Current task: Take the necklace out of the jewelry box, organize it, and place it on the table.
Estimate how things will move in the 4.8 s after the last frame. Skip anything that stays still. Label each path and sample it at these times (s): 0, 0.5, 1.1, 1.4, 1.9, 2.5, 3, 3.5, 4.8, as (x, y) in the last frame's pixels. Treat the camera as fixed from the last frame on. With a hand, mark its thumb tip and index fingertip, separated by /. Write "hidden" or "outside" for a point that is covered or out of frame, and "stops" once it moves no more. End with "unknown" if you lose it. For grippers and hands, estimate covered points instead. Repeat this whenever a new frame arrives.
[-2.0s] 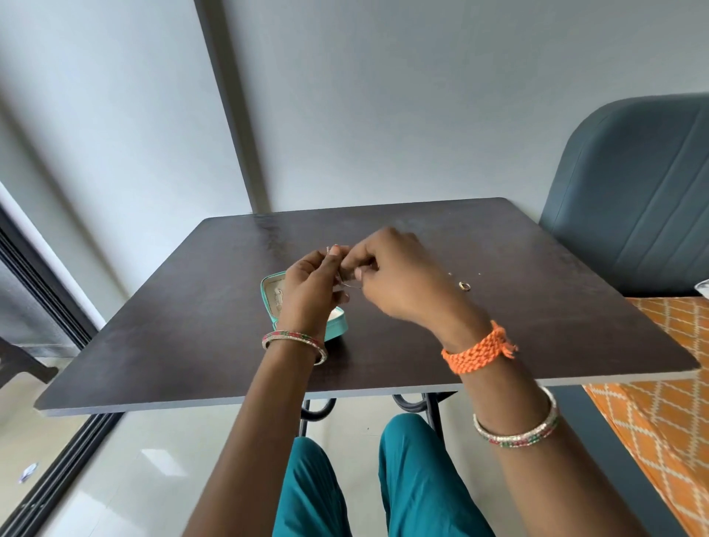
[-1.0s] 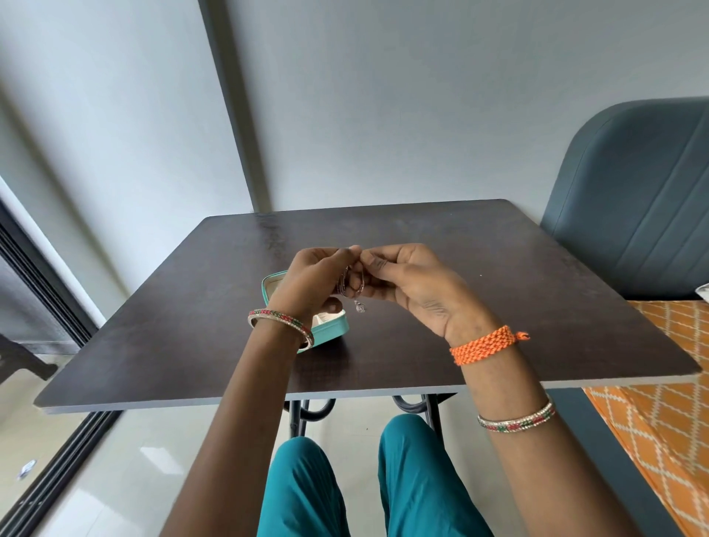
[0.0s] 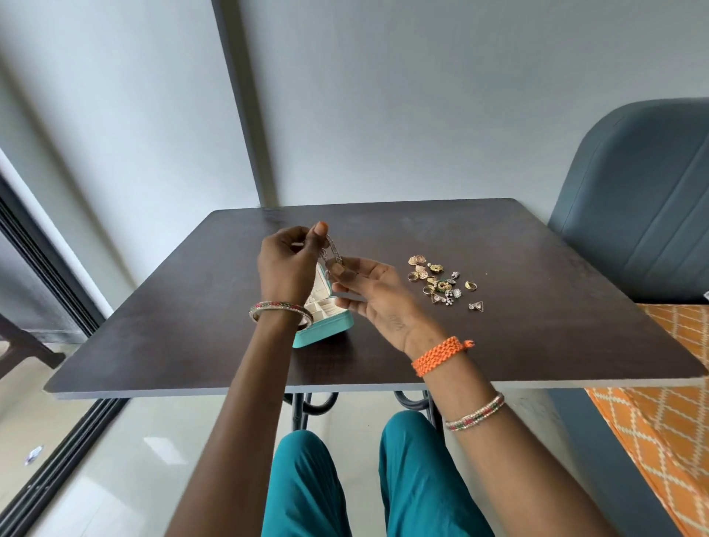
teal jewelry box: (322, 313) (322, 313) (322, 313) (322, 313) (322, 313) (305, 303) (298, 302) (296, 301) (305, 306)
silver chain necklace: (330, 255) (340, 250) (339, 247) (344, 248) (349, 247) (322, 250) (319, 275) (318, 277) (328, 284)
left hand: (326, 221)/(329, 244) (350, 224)/(346, 244) (343, 215)/(342, 232) (342, 219)/(344, 232) (349, 233)/(346, 243) (279, 275)/(267, 301) (278, 266)/(275, 274) (278, 269)/(276, 273) (289, 275)/(290, 278)
right hand: (331, 271)/(330, 266) (358, 242)/(350, 232) (343, 230)/(335, 205) (343, 230)/(336, 212) (345, 225)/(343, 228) (317, 237)/(318, 237) (314, 261)/(315, 262) (315, 259)/(314, 257) (327, 263)/(324, 266)

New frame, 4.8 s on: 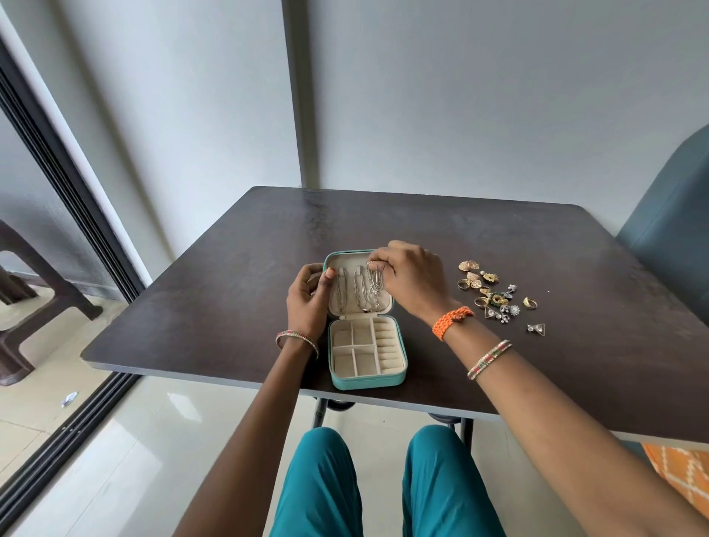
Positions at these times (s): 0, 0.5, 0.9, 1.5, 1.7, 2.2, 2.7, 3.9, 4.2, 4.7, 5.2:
right hand: (375, 261)/(372, 263) (373, 260)/(383, 256) (372, 254)/(381, 253) (379, 265)/(375, 261) (378, 261)/(374, 258) (390, 293)/(372, 291) (384, 293)/(376, 291) (394, 281)/(380, 287) (367, 288)/(379, 281) (375, 301)/(378, 287) (379, 294)/(384, 289)

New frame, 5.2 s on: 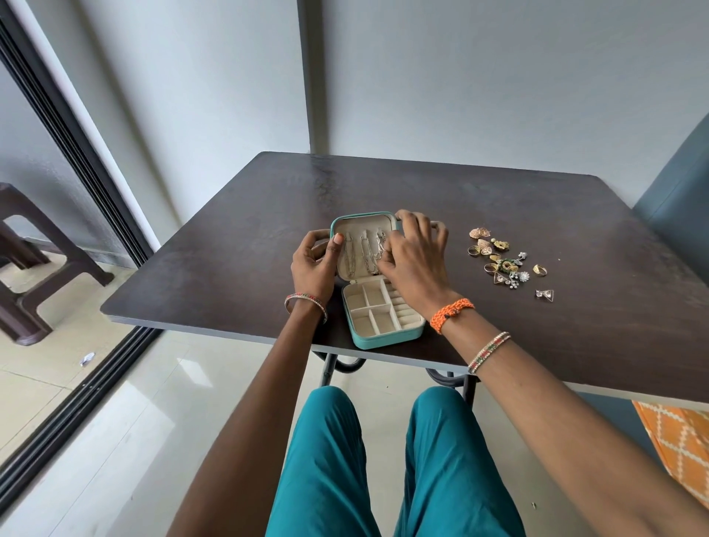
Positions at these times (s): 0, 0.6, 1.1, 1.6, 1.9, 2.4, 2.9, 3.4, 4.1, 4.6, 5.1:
teal jewelry box: (372, 282) (374, 283) (373, 283) (375, 286) (375, 286) (374, 285) (371, 284) (373, 284) (390, 252) (383, 243) (392, 240)
silver chain necklace: (382, 245) (385, 254) (386, 248) (387, 256) (388, 256) (389, 257) (384, 254) (384, 253) (406, 223) stops
left hand: (340, 236)/(338, 241) (340, 236)/(339, 239) (340, 237)/(339, 242) (343, 237)/(344, 239) (343, 236)/(344, 237) (344, 237)/(343, 238) (343, 236)/(341, 240) (346, 238)/(343, 241) (373, 236)/(367, 240) (369, 233)/(367, 240) (365, 232)/(365, 237)
right hand: (389, 257)/(394, 252) (383, 264)/(386, 257) (395, 258)/(398, 254) (403, 252)/(388, 259) (410, 267)/(390, 263) (409, 264)/(404, 262) (393, 274)/(397, 263) (404, 273)/(395, 271) (407, 221)/(406, 231) (404, 227)/(409, 216) (408, 224)/(408, 220)

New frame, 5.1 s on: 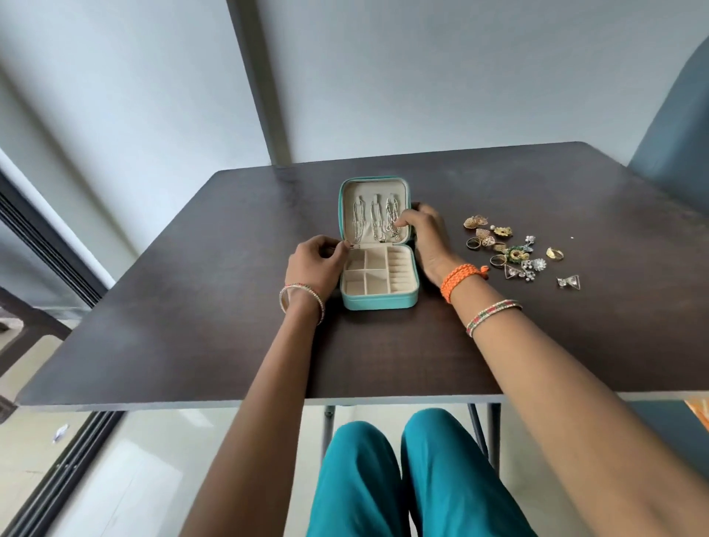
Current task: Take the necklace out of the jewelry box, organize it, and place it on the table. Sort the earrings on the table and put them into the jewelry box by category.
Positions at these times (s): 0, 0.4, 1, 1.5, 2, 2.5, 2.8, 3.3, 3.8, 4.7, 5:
rose-gold bell earring: (475, 223) (475, 223) (475, 223) (475, 223) (484, 217) (492, 212) (506, 222) (516, 201) (495, 242) (463, 265) (471, 280)
rose-gold bell earring: (485, 236) (485, 236) (485, 236) (485, 236) (485, 236) (489, 237) (494, 237) (493, 243) (492, 252) (467, 271) (458, 278)
left hand: (344, 241)/(344, 247) (346, 263)/(342, 261) (349, 279)/(348, 264) (441, 215)/(451, 209) (475, 235)/(484, 224) (483, 244)/(493, 233) (476, 242)/(494, 236) (500, 202)/(496, 202) (487, 226)/(482, 231) (452, 257)/(445, 260) (444, 241)/(446, 248)
right hand: (393, 224)/(392, 219) (397, 243)/(388, 233) (414, 279)/(399, 253) (515, 223)/(495, 224) (492, 217)/(481, 217) (498, 208)/(494, 207) (506, 212)/(501, 213) (514, 198)/(506, 195) (490, 234)/(483, 225) (452, 272)/(446, 260) (524, 230)/(504, 223)

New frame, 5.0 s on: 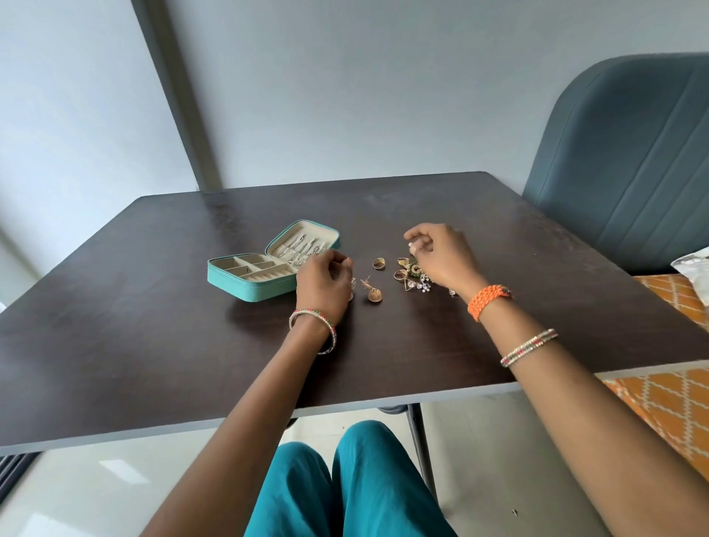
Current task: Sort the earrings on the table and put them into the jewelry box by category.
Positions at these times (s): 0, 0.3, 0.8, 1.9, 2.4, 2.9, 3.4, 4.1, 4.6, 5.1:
teal jewelry box: (273, 261) (273, 261) (287, 262) (279, 271) (284, 275) stops
rose-gold bell earring: (351, 291) (350, 296) (347, 305) stops
wide gold ring: (449, 267) (449, 267) (449, 267) (449, 267) (449, 267) (449, 267) (449, 267) (414, 247) (315, 270) (297, 284)
left hand: (348, 259)/(351, 265) (351, 250)/(360, 250) (261, 249)/(285, 245) (254, 298)/(264, 283) stops
right hand: (420, 247)/(405, 242) (410, 254)/(399, 258) (417, 251)/(402, 258) (301, 268)/(305, 271) (304, 278)/(302, 280) (298, 277)/(306, 268) (420, 238)/(415, 241) (410, 249)/(412, 251) (321, 278)/(318, 274) (309, 284)/(300, 285)

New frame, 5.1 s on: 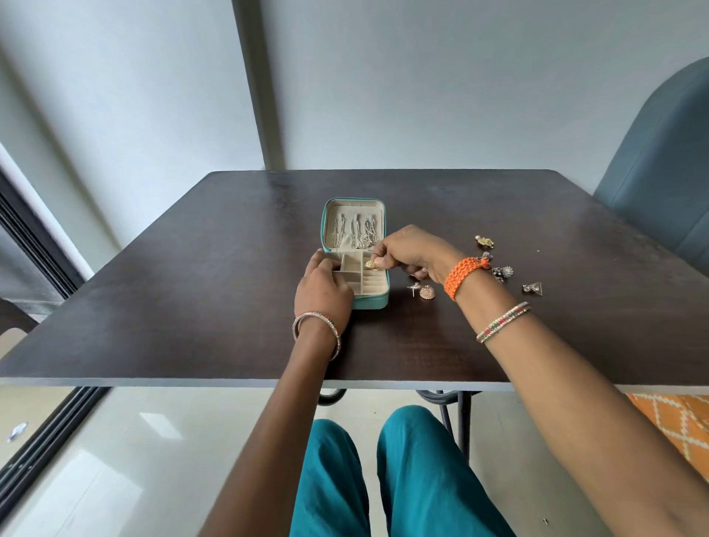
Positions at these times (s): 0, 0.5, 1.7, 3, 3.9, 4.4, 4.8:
gold band ring: (448, 254) (448, 254) (448, 254) (394, 244) (373, 259) (371, 262) (372, 268)
right hand: (381, 266)/(375, 266) (376, 265)/(381, 255) (465, 236)/(460, 236) (406, 255)/(386, 244) (376, 261)/(373, 254) (363, 266)/(364, 262) (376, 267)/(375, 265)

